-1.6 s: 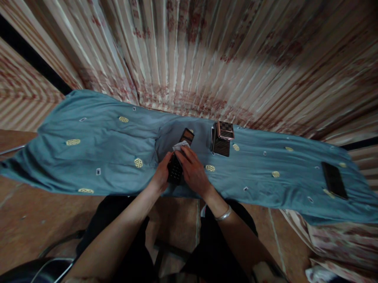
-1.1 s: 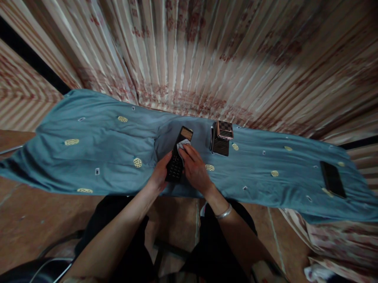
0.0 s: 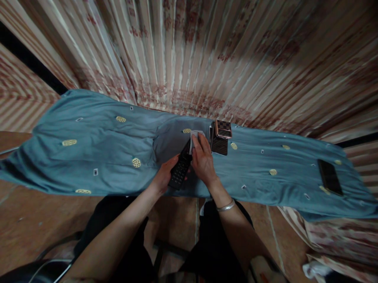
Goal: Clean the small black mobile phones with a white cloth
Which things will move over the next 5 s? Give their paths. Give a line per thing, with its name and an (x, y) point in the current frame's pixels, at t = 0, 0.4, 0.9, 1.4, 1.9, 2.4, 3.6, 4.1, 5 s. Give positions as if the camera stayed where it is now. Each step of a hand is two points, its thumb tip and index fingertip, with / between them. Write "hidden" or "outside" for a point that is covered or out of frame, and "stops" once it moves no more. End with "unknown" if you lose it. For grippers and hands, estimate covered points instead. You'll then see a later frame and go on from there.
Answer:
black flip phone: (184, 160) (183, 156) (181, 154) (179, 153) (182, 154) (186, 157) (178, 153) stops
small white cloth: (193, 139) (194, 141) (193, 142) (189, 145) (193, 145) (198, 147) (185, 150) (181, 149) (180, 149)
left hand: (181, 156)/(186, 154) (177, 155)/(184, 151) (175, 154)/(183, 150) (173, 155)/(179, 149) (177, 157)/(181, 148) (179, 159)/(185, 152) (172, 154)/(176, 149) (173, 152)/(179, 149) (175, 153)/(179, 149)
right hand: (195, 150)/(191, 135) (194, 150)/(193, 136) (193, 152)/(191, 138) (191, 156)/(188, 141) (195, 154)/(192, 141) (201, 150)/(198, 140) (187, 160)/(180, 152) (186, 163)/(176, 153) (182, 163)/(171, 153)

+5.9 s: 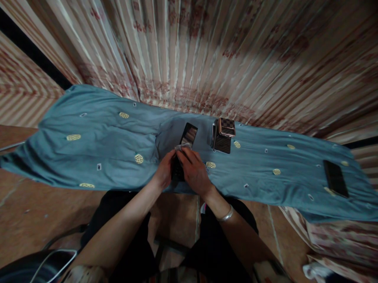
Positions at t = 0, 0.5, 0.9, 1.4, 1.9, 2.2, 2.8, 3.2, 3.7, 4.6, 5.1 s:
black flip phone: (182, 152) (182, 151) (179, 149) (179, 149) (177, 148) (179, 149) (177, 148) stops
small white cloth: (183, 147) (182, 148) (179, 150) (179, 151) (180, 151) (182, 148) (181, 150) (181, 153) (179, 158) stops
left hand: (177, 152)/(182, 150) (174, 151)/(180, 151) (172, 149)/(176, 148) (173, 149)/(177, 148) (173, 148)/(176, 148) (174, 148)/(176, 149) (172, 146)/(176, 147) (171, 145)/(176, 147) (166, 143)/(170, 145) stops

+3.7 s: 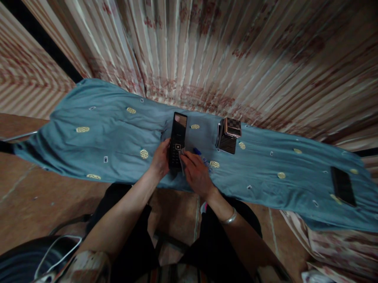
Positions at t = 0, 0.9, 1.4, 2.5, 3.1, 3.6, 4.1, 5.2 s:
small white cloth: (183, 155) (182, 155) (183, 154) (183, 153) (180, 152) (181, 148) (177, 149) (179, 154)
right hand: (186, 165)/(176, 155) (186, 166)/(177, 156) (186, 167)/(177, 156) (184, 168)/(174, 160) (181, 166)/(171, 157) (181, 162)/(171, 151) (176, 165)/(167, 157) (178, 167)/(169, 160)

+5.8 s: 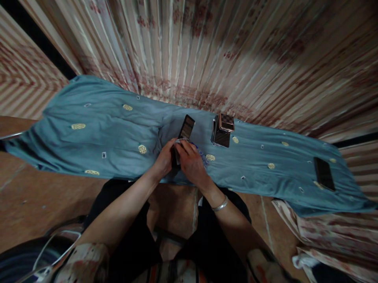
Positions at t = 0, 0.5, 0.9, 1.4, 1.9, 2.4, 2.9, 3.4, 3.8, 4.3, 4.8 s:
black flip phone: (181, 141) (184, 142) (180, 140) (178, 138) (175, 138) (171, 134) (174, 137) (169, 132) (169, 132) (172, 134) (177, 137)
small white cloth: (180, 141) (181, 141) (178, 144) (176, 144) (172, 146) (177, 147) (176, 148) (178, 149) (178, 152) (179, 151) (185, 149)
left hand: (176, 138)/(180, 140) (178, 139)/(182, 141) (175, 137)/(180, 138) (173, 135)/(177, 137) (168, 132)/(172, 137) (163, 127)/(171, 132) (167, 133)/(176, 134) (160, 129)/(171, 128) (161, 130)/(171, 129) (166, 132)/(176, 131) (171, 135)/(181, 134)
right hand: (181, 154)/(172, 143) (182, 153)/(174, 143) (176, 157)/(169, 148) (174, 160)/(166, 152) (170, 162)/(163, 154) (175, 158)/(172, 150) (172, 160)/(169, 151) (177, 156)/(174, 145) (181, 154)/(174, 146) (182, 151)/(177, 142) (186, 147)/(182, 141)

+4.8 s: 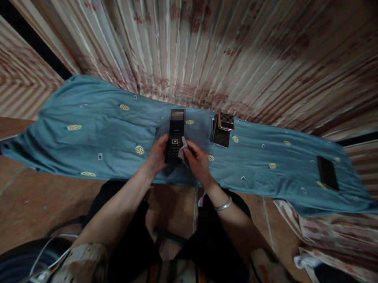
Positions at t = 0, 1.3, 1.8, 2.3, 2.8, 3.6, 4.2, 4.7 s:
black flip phone: (175, 137) (183, 143) (183, 143) (181, 142) (185, 148) (186, 149) (188, 151) (188, 152)
small white cloth: (183, 149) (180, 144) (182, 143) (183, 142) (183, 139) (181, 141) (183, 142) (185, 141)
left hand: (169, 135)/(179, 134) (179, 143)/(183, 144) (180, 141)/(182, 144) (176, 139)/(179, 143) (182, 145)/(187, 147) (183, 146)/(189, 149) (186, 148)/(189, 152) (187, 149)/(188, 152)
right hand: (184, 148)/(180, 141) (182, 150)/(173, 144) (185, 149)/(177, 141) (187, 149)/(179, 140) (186, 148)/(179, 138) (184, 149)/(177, 140) (186, 147)/(181, 140) (187, 146)/(181, 140)

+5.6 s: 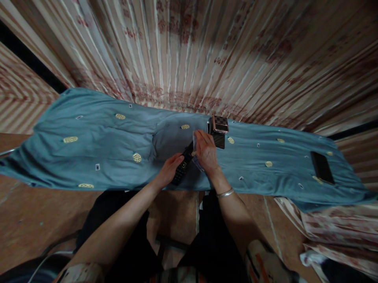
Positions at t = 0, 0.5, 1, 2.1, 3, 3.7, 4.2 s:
black flip phone: (187, 159) (187, 158) (186, 157) (182, 152) (173, 153) (167, 161) (159, 154)
small white cloth: (194, 142) (196, 141) (199, 142) (192, 147) (181, 149) (179, 148) (168, 156)
left hand: (186, 156)/(186, 161) (185, 156)/(186, 162) (185, 153)/(186, 158) (177, 148)/(181, 154) (168, 150)/(172, 155) (162, 157)/(168, 159) (155, 152)/(160, 154)
right hand: (198, 139)/(192, 131) (200, 139)/(195, 130) (203, 137)/(198, 132) (193, 138)/(195, 149) (182, 143)/(185, 154) (181, 139)/(183, 149) (168, 147)/(174, 157)

